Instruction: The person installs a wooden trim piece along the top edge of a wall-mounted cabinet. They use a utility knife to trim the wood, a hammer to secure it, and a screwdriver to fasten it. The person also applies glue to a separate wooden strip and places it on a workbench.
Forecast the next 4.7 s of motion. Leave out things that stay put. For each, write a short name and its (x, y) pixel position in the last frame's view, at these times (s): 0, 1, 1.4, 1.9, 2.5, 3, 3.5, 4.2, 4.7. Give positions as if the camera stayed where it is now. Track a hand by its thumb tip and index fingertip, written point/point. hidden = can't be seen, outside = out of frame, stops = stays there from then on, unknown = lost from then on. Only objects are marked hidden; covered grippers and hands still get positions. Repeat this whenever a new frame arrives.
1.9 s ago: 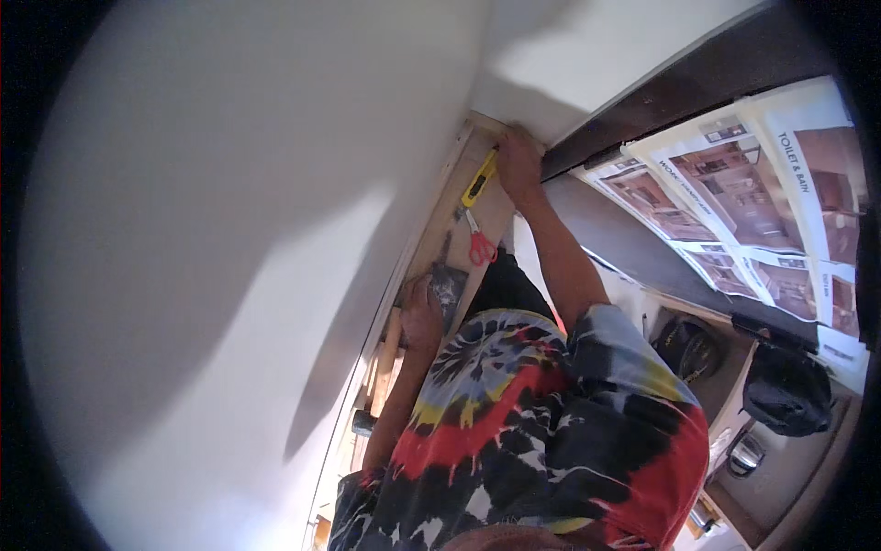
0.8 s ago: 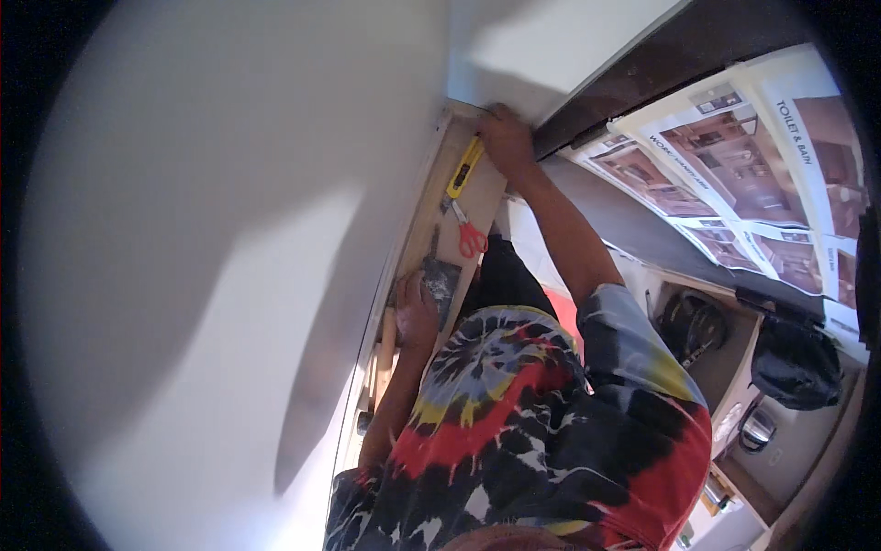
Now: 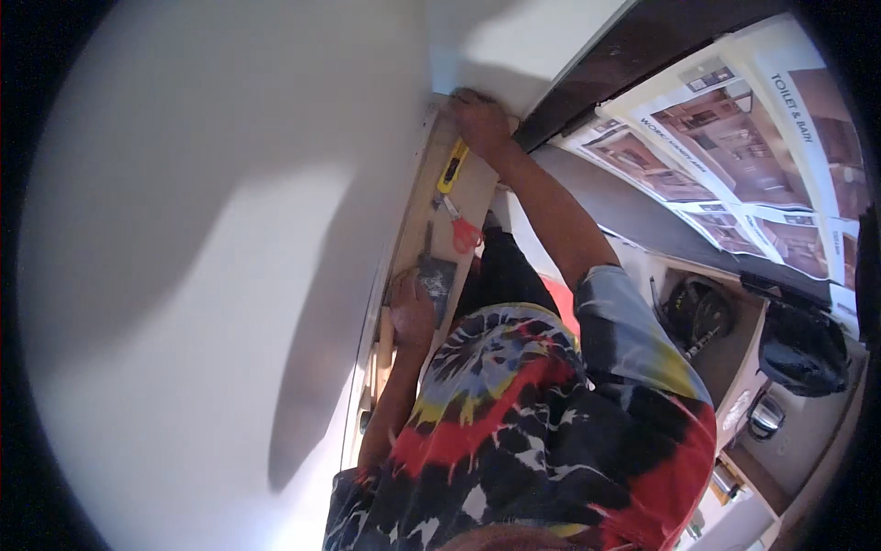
yellow utility knife: (452, 167) (452, 167) (451, 169) (606, 169) (494, 120) (488, 86) (490, 84) (504, 90) (507, 83)
left hand: (420, 283)/(416, 271) (404, 278)/(402, 266) (428, 269)/(420, 253) (500, 109)/(474, 120) (521, 179)/(507, 171) (388, 319)/(382, 326) (384, 328)/(381, 335) stops
right hand: (463, 117)/(459, 108) (497, 155)/(487, 149) (459, 176)/(443, 166) (602, 141)/(591, 149) (487, 111)/(476, 102) (479, 96)/(473, 83) (486, 95)/(483, 83) (496, 104)/(492, 93) (505, 103)/(497, 90)

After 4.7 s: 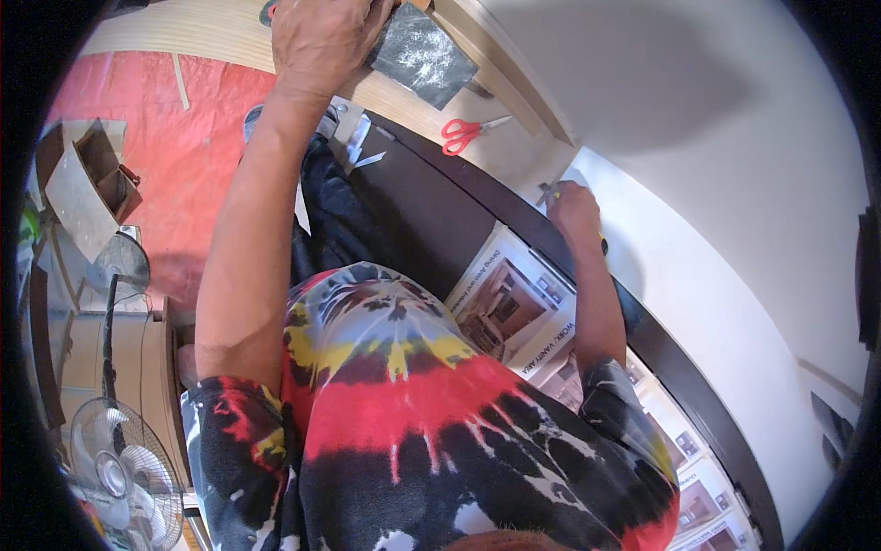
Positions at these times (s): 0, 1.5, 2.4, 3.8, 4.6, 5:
yellow utility knife: (564, 204) hidden (508, 131) stops
dark gray sandpaper sheet: (423, 56) (423, 56) (468, 49) (456, 77) stops
metal file with red and black handle: (478, 88) (478, 88) (342, 53) (594, 230) (598, 205) (596, 204)
left hand: outside (371, 11)/outside (264, 74)/(272, 51) (325, 52)/(296, 74) (319, 54)/(290, 75) (326, 49)/(294, 82)
right hand: (550, 197)/(557, 192) (494, 100)/(495, 98) (442, 88)/(499, 56) (570, 223)/(561, 212) (564, 203)/(562, 200) (565, 200)/(562, 198)

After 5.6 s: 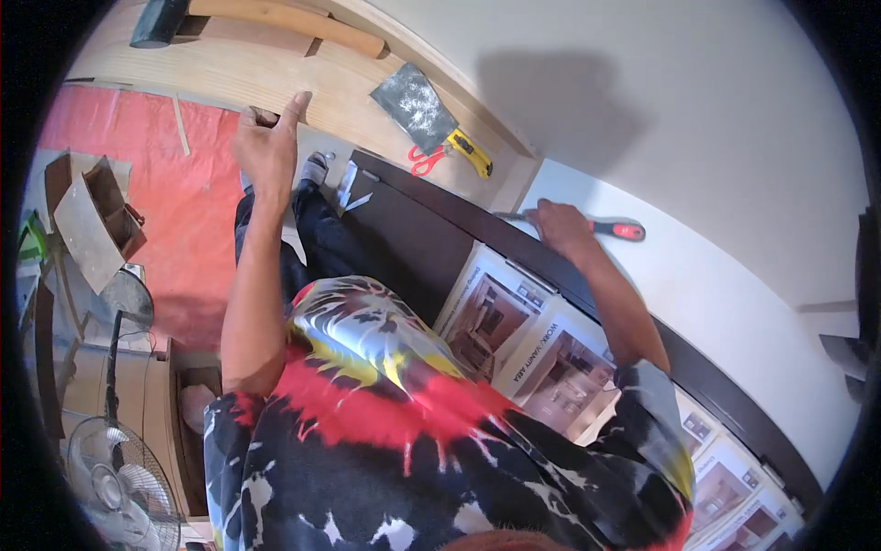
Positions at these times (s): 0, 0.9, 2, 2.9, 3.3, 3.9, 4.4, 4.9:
metal file with red and black handle: (573, 223) (580, 211) (588, 206) (595, 206) (589, 210) (584, 222) (583, 216) (590, 200)
left hand: (301, 94)/(278, 120) (293, 95)/(278, 117) (513, 228)/(505, 205) (532, 199)/(517, 167) (517, 222)/(508, 203) (509, 232)/(500, 202) stops
right hand: (537, 220)/(537, 221) (540, 202)/(541, 202) (551, 198)/(547, 198) (561, 174)/(560, 173) (553, 183)/(552, 181) (545, 207)/(546, 207) (553, 199)/(552, 201) (560, 184)/(558, 186)

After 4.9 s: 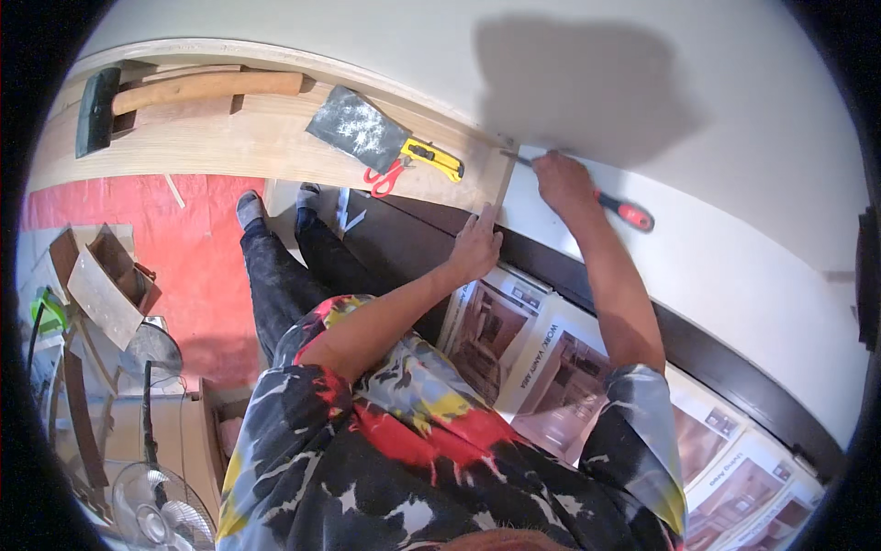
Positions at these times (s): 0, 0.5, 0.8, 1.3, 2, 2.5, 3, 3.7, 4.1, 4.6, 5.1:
metal file with red and black handle: (580, 187) (580, 228) (590, 244) (594, 240) (569, 254) (495, 228) (292, 143) (311, 142) stops
left hand: (500, 238)/(492, 208) (526, 198)/(518, 161) (517, 188)/(509, 155) (507, 186)/(498, 154) (511, 179)/(495, 153) (494, 240)/(496, 222) (214, 256)/(210, 241) (149, 280)/(151, 269) (80, 213)/(90, 210) (121, 186)/(125, 189) (156, 170)/(156, 169)
right hand: (543, 176)/(543, 177) (559, 198)/(558, 200) (587, 225)/(584, 220) (594, 232)/(592, 225) (574, 256)/(573, 247) (497, 228)/(499, 209) (282, 153)/(270, 137) (342, 190)/(341, 184) (345, 159)/(351, 168) (480, 190)/(509, 179) (477, 173)/(485, 168)

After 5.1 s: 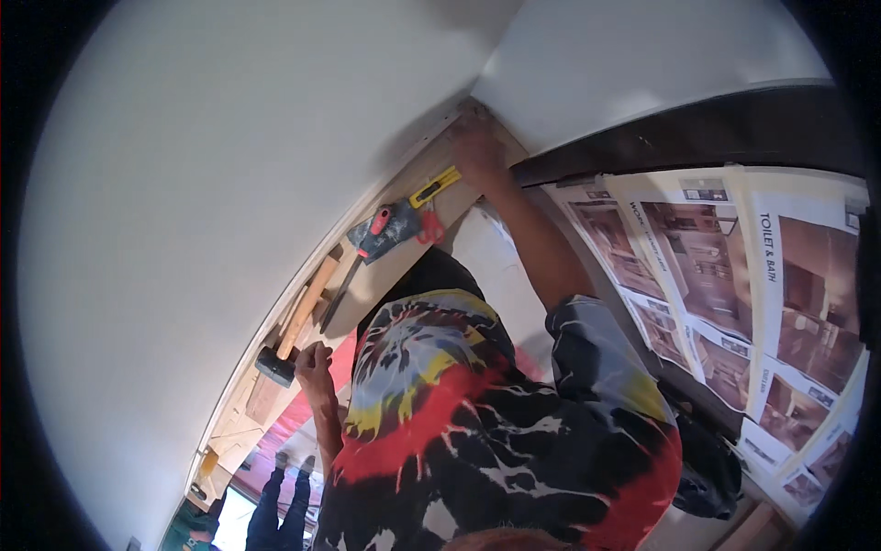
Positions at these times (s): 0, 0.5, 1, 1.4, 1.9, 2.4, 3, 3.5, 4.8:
rubber mallet with wooden handle: (299, 320) (299, 320) (300, 329) (315, 321) (512, 212) (553, 200) (527, 160) (493, 148) (510, 143)
reddish-brown wooden plank: (268, 390) (268, 390) (268, 390) (268, 390) (298, 350) (417, 212) (408, 187) (413, 186) (419, 184)
left hand: (319, 347)/(321, 345) (331, 360)/(334, 356) (295, 359)/(274, 357) (272, 375)/(251, 378) (299, 383)/(274, 371) (404, 269)/(377, 228) (407, 226)/(394, 181) (403, 223)/(394, 184) (407, 217)/(412, 189)
right hand: (460, 135)/(462, 123) (404, 233)/(396, 224) (331, 294)/(313, 289) (346, 298)/(333, 295) (483, 233)/(487, 228) (540, 228)/(545, 234) (517, 188)/(526, 187) (496, 181)/(508, 171) (499, 175)/(509, 176)

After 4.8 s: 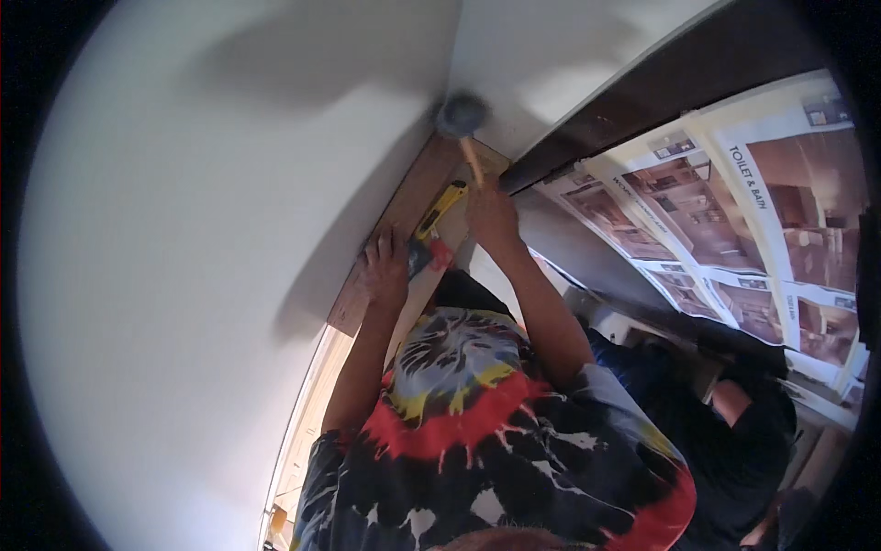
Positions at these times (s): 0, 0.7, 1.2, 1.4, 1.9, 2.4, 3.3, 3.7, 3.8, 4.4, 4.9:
rubber mallet with wooden handle: (472, 154) (462, 157) (505, 167) (500, 173) (511, 166) (509, 153) (511, 154) (502, 151) (502, 151) (478, 156) (480, 156)
reddish-brown wooden plank: (398, 220) (399, 223) (408, 219) (426, 225) (416, 228) (415, 226) (414, 220) (412, 218) (412, 219) (408, 227) (416, 227)
left hand: (397, 254)/(394, 226) (395, 255)/(392, 226) (402, 259)/(401, 227) (419, 270)/(418, 235) (415, 260)/(421, 231) (415, 260)/(417, 238) (413, 257)/(410, 230) (413, 253)/(404, 227) (413, 255)/(404, 228) (418, 257)/(418, 231) (417, 254)/(421, 228)
right hand: (469, 189)/(480, 187) (465, 188)/(477, 185) (499, 203)/(506, 207) (500, 206)/(507, 208) (513, 202)/(520, 209) (505, 191)/(514, 195) (508, 193)/(516, 200) (502, 190)/(511, 195) (502, 190)/(510, 194) (479, 195)/(492, 196) (489, 194)/(499, 194)

